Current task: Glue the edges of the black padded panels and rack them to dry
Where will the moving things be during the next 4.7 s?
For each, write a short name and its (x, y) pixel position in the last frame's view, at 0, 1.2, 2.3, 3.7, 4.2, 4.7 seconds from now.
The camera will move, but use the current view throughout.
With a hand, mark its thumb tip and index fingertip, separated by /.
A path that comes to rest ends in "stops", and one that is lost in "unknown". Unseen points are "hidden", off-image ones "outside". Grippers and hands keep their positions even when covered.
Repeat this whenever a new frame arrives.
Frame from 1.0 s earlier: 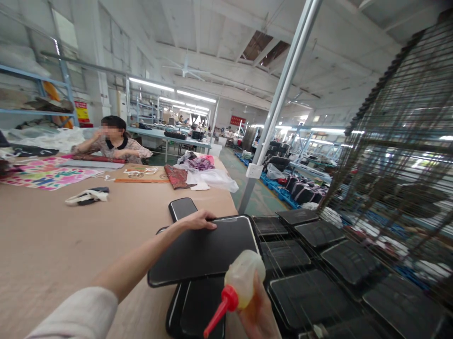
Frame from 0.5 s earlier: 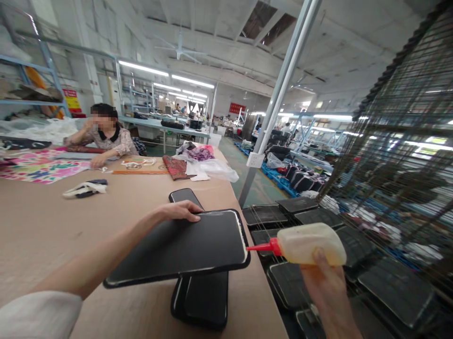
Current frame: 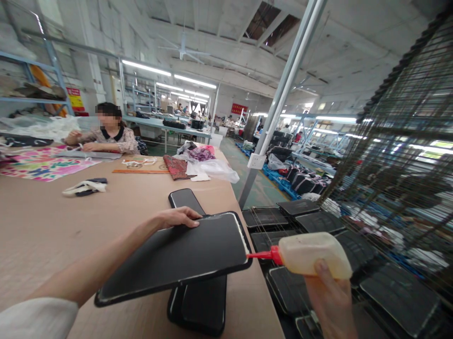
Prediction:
glue squeeze bottle with red nozzle: (310, 255) (319, 276) (303, 284) hidden hidden (308, 291)
black padded panel: (183, 255) (181, 282) (187, 282) (205, 268) (207, 262) (201, 260)
left hand: (200, 227)/(208, 228) (202, 241)/(208, 244) (207, 239)/(208, 246) (214, 227)/(212, 235) (215, 223)/(212, 231) (210, 220)/(207, 227)
right hand: (314, 260)/(318, 246) (314, 280)/(324, 278) (298, 290)/(310, 287) unknown

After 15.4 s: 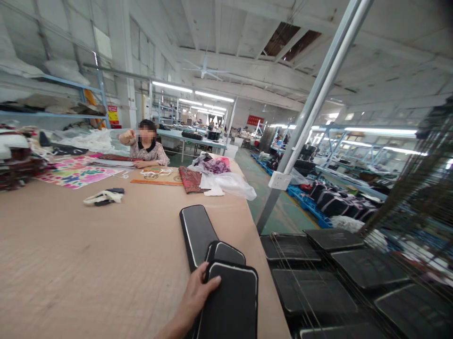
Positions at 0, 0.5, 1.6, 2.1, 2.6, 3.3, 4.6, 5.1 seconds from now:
black padded panel: (228, 309) outside outside outside outside outside outside outside
left hand: (220, 278)/(219, 269) (240, 302)/(249, 295) outside outside outside outside (226, 304)/(231, 307) (221, 276)/(224, 279)

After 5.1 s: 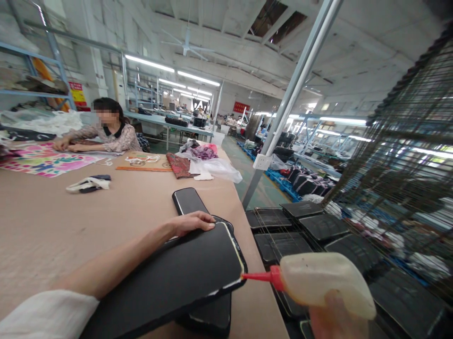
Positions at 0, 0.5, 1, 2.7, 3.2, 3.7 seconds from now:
glue squeeze bottle with red nozzle: (322, 283) (325, 286) (321, 285) hidden hidden (285, 261)
black padded panel: (170, 284) (181, 282) (186, 285) (201, 272) (196, 266) (198, 270)
left hand: (216, 228)/(218, 232) (216, 226)/(215, 229) (217, 224)/(214, 227) (209, 212)/(206, 215) (185, 224)/(183, 219) (190, 267)/(183, 261)
right hand: (318, 290)/(325, 274) (310, 293)/(327, 284) (319, 288)/(325, 279) unknown

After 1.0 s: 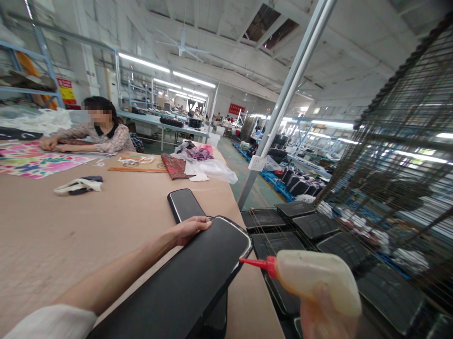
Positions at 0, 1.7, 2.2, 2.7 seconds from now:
glue squeeze bottle with red nozzle: (314, 281) hidden hidden (280, 260)
black padded panel: (183, 287) (197, 274) (192, 268) (194, 272)
left hand: (214, 224)/(210, 228) (205, 213)/(202, 216) (181, 226)/(179, 221) (186, 269)/(179, 263)

